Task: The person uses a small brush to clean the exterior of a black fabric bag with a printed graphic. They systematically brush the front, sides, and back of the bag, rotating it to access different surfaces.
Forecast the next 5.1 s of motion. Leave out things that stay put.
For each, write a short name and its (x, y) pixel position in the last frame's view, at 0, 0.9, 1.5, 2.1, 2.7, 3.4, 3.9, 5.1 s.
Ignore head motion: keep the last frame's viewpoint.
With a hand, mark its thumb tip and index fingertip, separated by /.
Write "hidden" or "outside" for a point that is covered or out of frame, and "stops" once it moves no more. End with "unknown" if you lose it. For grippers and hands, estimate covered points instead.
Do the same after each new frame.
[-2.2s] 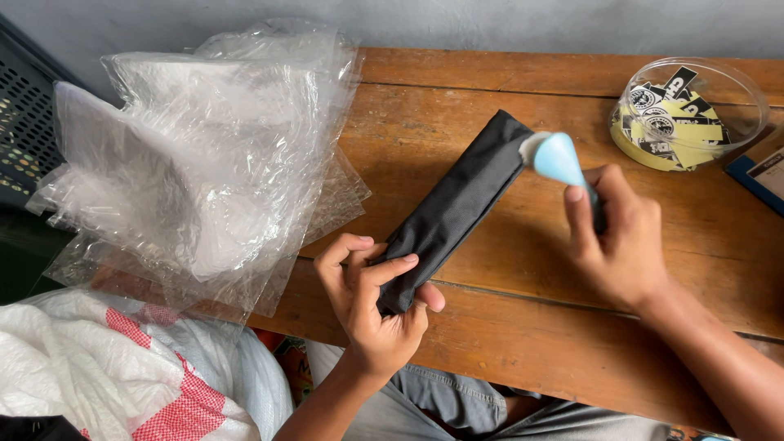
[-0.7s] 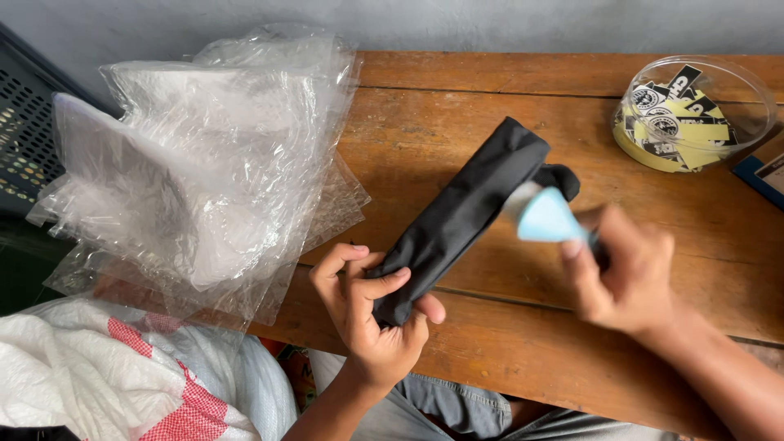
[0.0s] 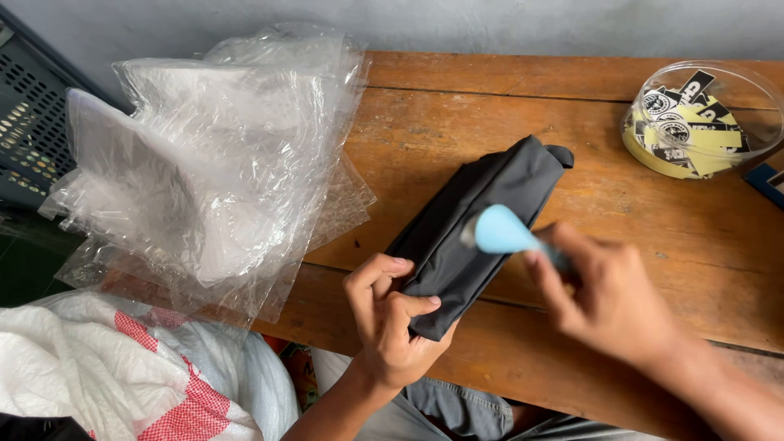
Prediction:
black fabric pouch with printed graphic: (473, 230) (476, 234) (468, 230) (465, 225) (451, 227) (449, 229) (451, 225) (472, 256)
small light blue brush: (512, 235) (594, 163) (553, 190) (534, 226) (547, 196) (569, 174) (536, 212) (509, 320)
left hand: (448, 291)/(427, 303) (449, 295)/(428, 312) (449, 290)/(428, 305) (429, 282)/(416, 302) (443, 286)/(430, 281) (456, 289)/(472, 299) (473, 294)/(487, 307) (465, 351)/(464, 351)
right hand: (534, 259)/(538, 263) (599, 183)/(610, 197) (566, 212)/(579, 226) (548, 247)/(560, 249) (560, 217)/(582, 234) (579, 191)/(592, 212) (552, 226)/(563, 236) (514, 322)/(525, 323)

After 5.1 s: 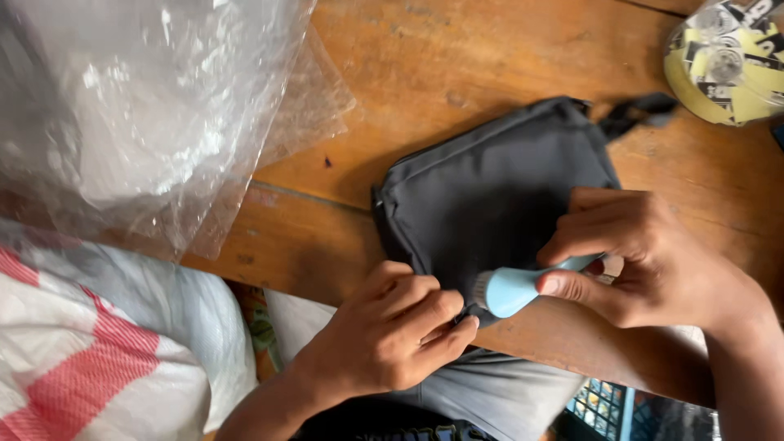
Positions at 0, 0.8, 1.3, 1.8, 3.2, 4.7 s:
black fabric pouch with printed graphic: (492, 202) (493, 224) (484, 227) (488, 150) (521, 191) (523, 203)
small light blue brush: (524, 284) (496, 258) (491, 176) (519, 262) (526, 285) (546, 245)
left hand: (471, 319)/(468, 318) (442, 323)/(428, 282) (445, 319)/(423, 287) (458, 312)/(453, 256) (475, 321)/(506, 312) (509, 335)/(524, 327)
right hand: (535, 290)/(540, 287) (505, 262)/(518, 253) (496, 183)/(512, 172) (550, 295)/(531, 281) (546, 312)/(552, 303) (594, 242)/(588, 260)

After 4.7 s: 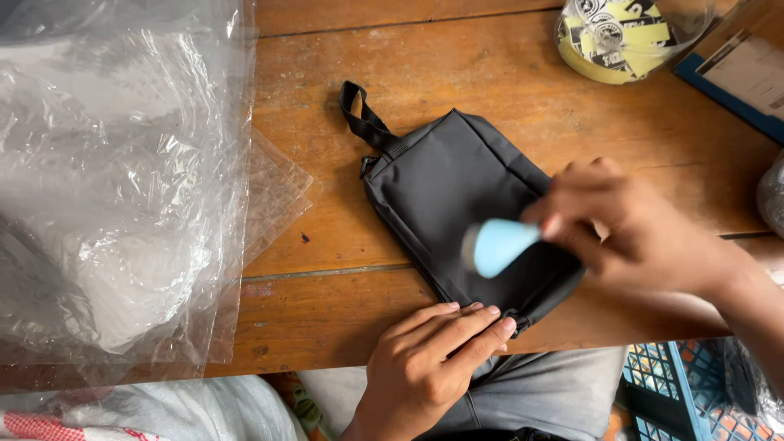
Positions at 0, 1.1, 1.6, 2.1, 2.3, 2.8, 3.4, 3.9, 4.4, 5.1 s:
black fabric pouch with printed graphic: (472, 214) (468, 223) (472, 226) (473, 231) (473, 228) (471, 222) (470, 222) (478, 227) (459, 213) (551, 179)
small light blue brush: (508, 241) (442, 241) (469, 111) (444, 142) (473, 131) (496, 201) (540, 208) (566, 208) (614, 185) (708, 158)
left hand: (504, 334)/(512, 322) (500, 330)/(509, 323) (498, 332)/(507, 324) (491, 332)/(509, 325) (503, 337)/(507, 327) (496, 328)/(510, 320) (502, 335)/(511, 323) (503, 337)/(509, 332) (573, 289)/(532, 257) (551, 255)/(528, 255)
right hand: (546, 226)/(548, 243) (462, 225)/(457, 229) (501, 110)/(500, 111) (467, 144)/(462, 133) (501, 133)/(490, 130) (505, 186)/(505, 185) (550, 195)/(551, 189) (578, 190)/(573, 191) (586, 247)/(636, 233) (604, 216)/(659, 208)

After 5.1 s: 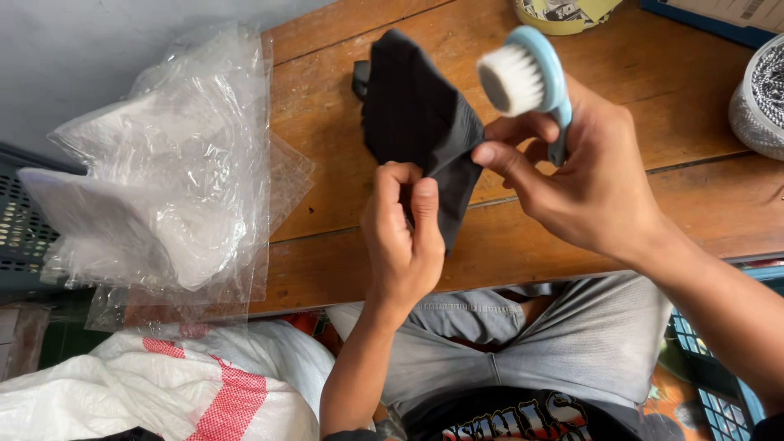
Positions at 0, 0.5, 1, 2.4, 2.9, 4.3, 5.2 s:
black fabric pouch with printed graphic: (419, 125) (422, 125) (460, 127) (429, 140) (452, 138) (442, 142) (404, 143)
small light blue brush: (539, 86) (489, 235) (482, 197) (535, 166) (477, 221) (452, 225) (441, 286)
left hand: (423, 181)/(425, 189) (416, 241)/(400, 211) (427, 252)/(432, 235) (439, 246)/(441, 229) (407, 243)/(430, 234) (377, 231)/(401, 238) (422, 264)/(404, 244)
right hand: (474, 148)/(512, 134) (543, 249)/(539, 229) (509, 211)/(549, 212) (553, 184)/(582, 186) (496, 241)/(529, 224) (474, 237)/(507, 215) (463, 307)/(488, 274)

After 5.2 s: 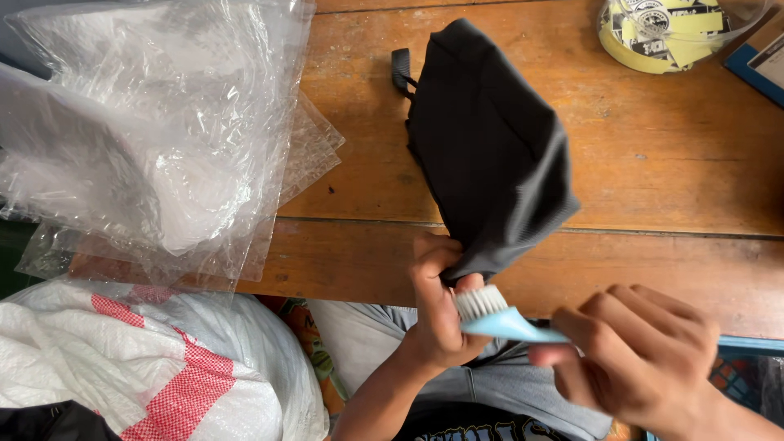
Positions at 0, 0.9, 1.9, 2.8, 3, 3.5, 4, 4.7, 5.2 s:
black fabric pouch with printed graphic: (490, 149) (492, 152) (470, 167) (470, 164) (461, 156) (467, 162) (480, 212) (539, 168) (581, 121)
small light blue brush: (505, 322) (540, 263) (558, 280) (541, 250) (555, 232) (534, 238) (675, 116) outside (775, 125)
left hand: (482, 290)/(458, 262) (487, 272)/(470, 265) (487, 266)/(492, 277) (456, 264)/(443, 262) (451, 255)/(438, 250) (436, 256)/(434, 249) (364, 242)/(385, 220) (530, 216)/(511, 176) (595, 222)/(594, 169)
right hand: (536, 355)/(561, 319) (562, 294)/(592, 279) (591, 302)/(600, 294) (563, 273)/(586, 266) (581, 256)/(601, 249) (559, 258)/(583, 254) (633, 180)/(619, 196) (667, 174)/(740, 201) (600, 212)/(679, 217)

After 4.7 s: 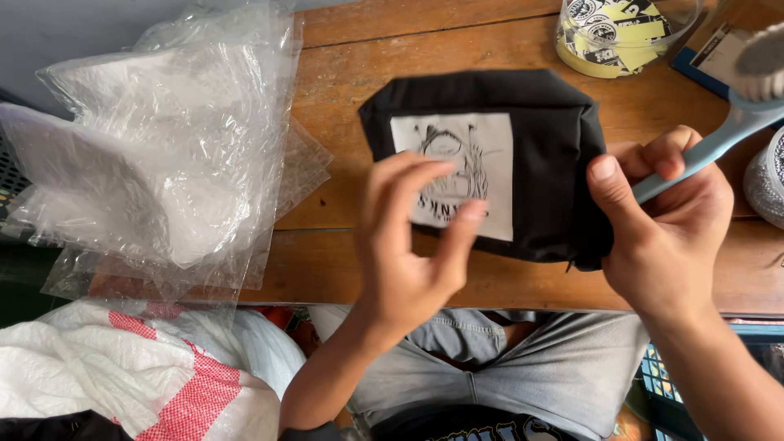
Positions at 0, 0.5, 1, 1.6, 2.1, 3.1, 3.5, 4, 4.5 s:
black fabric pouch with printed graphic: (492, 165) (510, 121) (498, 130) (497, 146) (513, 154) (499, 144) (508, 153) (518, 153) (521, 145)
small light blue brush: (739, 116) (667, 112) (679, 167) (647, 177) (699, 194) (660, 181) (519, 288) (513, 273) (549, 237)
left hand: (472, 202)/(452, 170) (526, 204)/(521, 159) (504, 204)/(488, 202) (476, 202)/(482, 197) (492, 191)/(489, 184) (453, 263)/(453, 260) (467, 249)/(478, 241) (480, 266)/(490, 246) (471, 258)/(491, 241)
right hand: (598, 162)/(661, 180) (541, 197)/(606, 197) (544, 201)/(612, 217) (538, 219)/(604, 224) (541, 215)/(628, 230) (548, 183)/(579, 202) (544, 298)/(548, 295) (528, 292)/(545, 292) (560, 257)/(581, 285)

